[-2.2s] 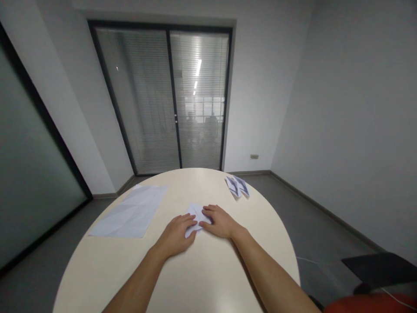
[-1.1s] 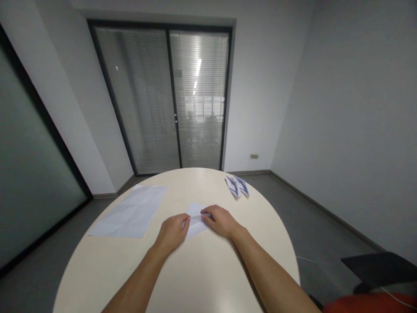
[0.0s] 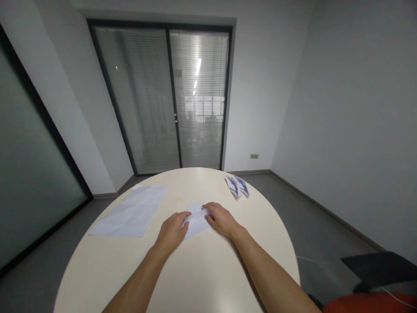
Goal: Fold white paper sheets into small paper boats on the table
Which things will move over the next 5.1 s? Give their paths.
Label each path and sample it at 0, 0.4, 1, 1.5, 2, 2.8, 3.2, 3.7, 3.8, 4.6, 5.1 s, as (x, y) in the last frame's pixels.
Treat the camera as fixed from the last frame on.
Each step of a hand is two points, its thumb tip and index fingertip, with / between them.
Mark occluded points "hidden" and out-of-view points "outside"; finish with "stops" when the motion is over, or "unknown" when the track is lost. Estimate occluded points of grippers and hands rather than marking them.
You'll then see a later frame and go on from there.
left hand: (186, 223)/(190, 214) (185, 223)/(191, 213) (186, 223)/(193, 216) (184, 221)/(188, 214) (182, 222)/(192, 214) (195, 228)/(200, 217) (197, 227)/(196, 216) (199, 226)/(199, 217) (199, 224)/(198, 218) (194, 225)/(196, 216) (194, 225)/(198, 218)
right hand: (208, 216)/(202, 208) (208, 216)/(203, 206) (207, 216)/(203, 207) (212, 212)/(206, 211) (213, 212)/(207, 211) (198, 221)/(192, 215) (200, 221)/(201, 208) (202, 222)/(203, 214) (202, 222)/(203, 217) (200, 226)/(196, 214) (201, 223)/(200, 210)

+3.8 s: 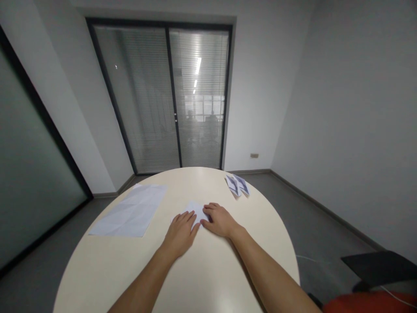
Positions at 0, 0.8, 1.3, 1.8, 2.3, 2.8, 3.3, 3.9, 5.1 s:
folded white paper sheet: (198, 217) (195, 223) (195, 224) (195, 224) (189, 223) (192, 219) (194, 215) (196, 210) (195, 216)
left hand: (198, 224)/(198, 217) (194, 225)/(196, 216) (193, 225)/(198, 218) (194, 225)/(196, 217) (192, 222)/(194, 219) (194, 229)/(194, 219) (191, 225)/(197, 220) (186, 218)/(188, 219) (179, 214)/(178, 209)
right hand: (202, 222)/(203, 217) (199, 226)/(195, 214) (200, 222)/(199, 210) (200, 226)/(200, 207) (208, 215)/(201, 212) (205, 224)/(202, 224) (203, 221)/(198, 218) (205, 216)/(203, 216) (212, 206)/(212, 199)

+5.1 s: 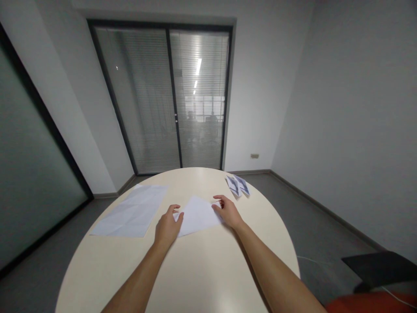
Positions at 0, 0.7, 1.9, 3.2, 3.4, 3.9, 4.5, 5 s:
folded white paper sheet: (197, 216) (196, 220) (199, 228) (199, 222) (198, 220) stops
left hand: (180, 213)/(179, 208) (190, 223)/(195, 216) (194, 225)/(200, 221) (198, 229)/(202, 220) (193, 226)/(197, 217) (181, 220)/(183, 219) (177, 223)/(173, 221) (178, 223)/(175, 221)
right hand: (214, 205)/(214, 198) (200, 220)/(194, 210) (204, 220)/(197, 210) (205, 214)/(201, 213) (203, 217)/(199, 214) (210, 214)/(210, 217) (211, 213)/(210, 215) (211, 213)/(211, 208)

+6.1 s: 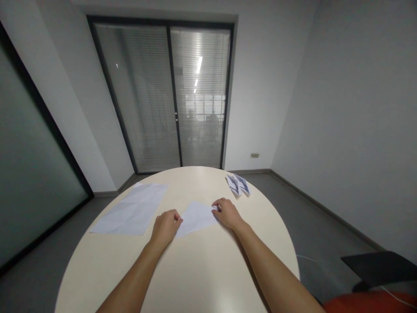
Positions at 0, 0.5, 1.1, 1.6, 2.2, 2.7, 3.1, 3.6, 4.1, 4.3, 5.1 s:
folded white paper sheet: (197, 218) (197, 218) (197, 218) (198, 213) (200, 212) (200, 211) (199, 210) (199, 210) (199, 210) (199, 210) (202, 208)
left hand: (180, 219)/(179, 222) (181, 219)/(180, 222) (182, 220)/(183, 224) (193, 225)/(190, 217) (192, 224)/(189, 224) (192, 222)/(187, 224) (190, 218)/(186, 221) (184, 220)/(186, 217) (183, 221)/(185, 214) (182, 221)/(187, 213) (195, 222)/(198, 216)
right hand: (215, 211)/(213, 207) (215, 209)/(213, 208) (213, 213)/(216, 215) (203, 222)/(210, 209) (208, 224)/(212, 213) (215, 216)/(216, 215) (218, 211)/(215, 212) (218, 210)/(218, 210) (217, 209)/(218, 206) (217, 209)/(218, 205) (200, 226)/(193, 210)

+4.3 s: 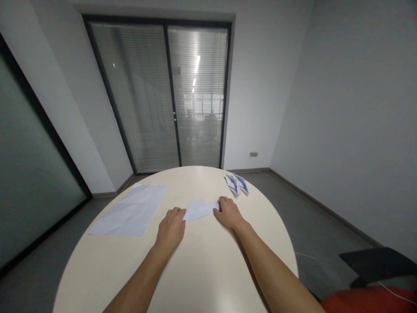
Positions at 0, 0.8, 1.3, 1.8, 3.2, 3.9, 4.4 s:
left hand: (181, 221)/(186, 212) (194, 222)/(197, 215) (198, 222)/(199, 214) (199, 218)/(198, 212) (196, 226)/(196, 218) (195, 220)/(199, 218) (196, 223)/(198, 218)
right hand: (216, 208)/(218, 205) (199, 226)/(193, 209) (204, 220)/(199, 209) (204, 221)/(200, 208) (206, 219)/(202, 214) (204, 227)/(199, 208) (208, 214)/(207, 214)

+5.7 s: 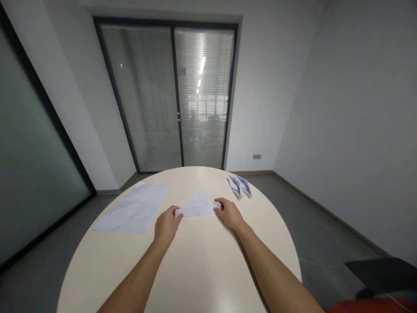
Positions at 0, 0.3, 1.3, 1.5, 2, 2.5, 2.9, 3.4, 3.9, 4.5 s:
right hand: (216, 209)/(214, 201) (216, 208)/(215, 207) (214, 213)/(217, 216) (214, 212)/(217, 216) (213, 211)/(216, 215) (212, 212)/(216, 214) (214, 212)/(215, 212) (213, 207)/(214, 210) (217, 209)/(213, 207) (219, 205)/(212, 200)

